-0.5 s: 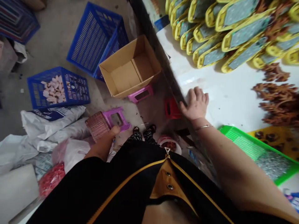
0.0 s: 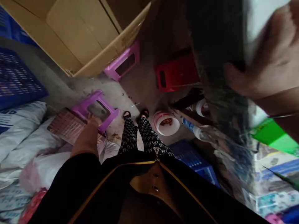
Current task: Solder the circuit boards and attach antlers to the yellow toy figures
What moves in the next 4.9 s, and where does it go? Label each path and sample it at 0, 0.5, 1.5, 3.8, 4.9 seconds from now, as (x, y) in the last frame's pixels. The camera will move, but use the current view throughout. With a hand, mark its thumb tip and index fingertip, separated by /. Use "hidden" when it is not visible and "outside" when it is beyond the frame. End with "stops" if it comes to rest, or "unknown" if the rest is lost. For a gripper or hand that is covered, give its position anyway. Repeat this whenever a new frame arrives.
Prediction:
purple stool with brown seat mat: (84, 119) (98, 116) hidden (110, 83) (110, 83)
white bucket with red handle: (166, 123) (166, 123) (166, 123) (205, 184) hidden
left hand: (102, 120)/(100, 119) (118, 122)/(118, 121) unknown
right hand: (223, 67)/(268, 21) (230, 62)/(268, 5) (212, 60)/(238, 8) outside unknown

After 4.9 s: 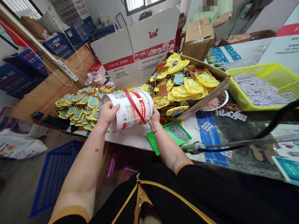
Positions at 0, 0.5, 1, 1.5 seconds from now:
white bucket with red handle: (128, 110) (120, 104) (113, 112) (108, 118)
left hand: (119, 105)/(113, 110) (105, 103)/(99, 109) (98, 116)/(94, 122) (94, 132)/(91, 137)

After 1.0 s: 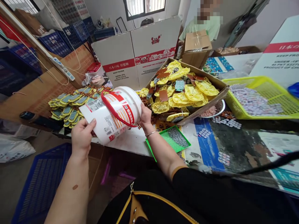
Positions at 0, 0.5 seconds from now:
white bucket with red handle: (112, 114) (107, 121)
left hand: (97, 120)/(92, 126) (92, 137)/(88, 142)
right hand: (143, 100)/(143, 109) (134, 105)/(138, 115)

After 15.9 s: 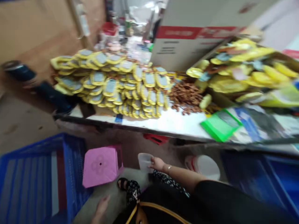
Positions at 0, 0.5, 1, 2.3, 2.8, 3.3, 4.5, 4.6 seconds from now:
cardboard box of yellow toy parts: (245, 73) (245, 73) (245, 73) (245, 73) (245, 73) (255, 65) (273, 60) (274, 59)
clear plastic container: (146, 162) (190, 163) (268, 181) (270, 118) (275, 115) (284, 115) stops
metal bowl: hidden (263, 87) (263, 87) (263, 87) (263, 87) (257, 86) (269, 82) (270, 81)
right hand: (149, 168)/(150, 166) (191, 169)/(193, 168) (275, 193)/(271, 194) (274, 130)/(266, 130) (276, 126)/(271, 123) (256, 92)/(250, 94) unknown

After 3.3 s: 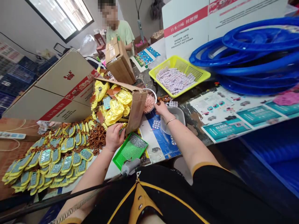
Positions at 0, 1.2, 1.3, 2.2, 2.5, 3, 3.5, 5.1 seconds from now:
cardboard box of yellow toy parts: (118, 105) (119, 100) (119, 100) (112, 106) (110, 108) stops
metal bowl: (149, 101) (152, 94) (153, 93) (179, 114) (176, 114) (179, 111) (190, 100) (153, 96)
left hand: (123, 129)/(122, 124) (137, 97)/(134, 91) (137, 97)/(134, 90) (132, 109)/(128, 96) (121, 122)/(117, 110) (116, 130)/(113, 119) (114, 133)/(110, 122) unknown

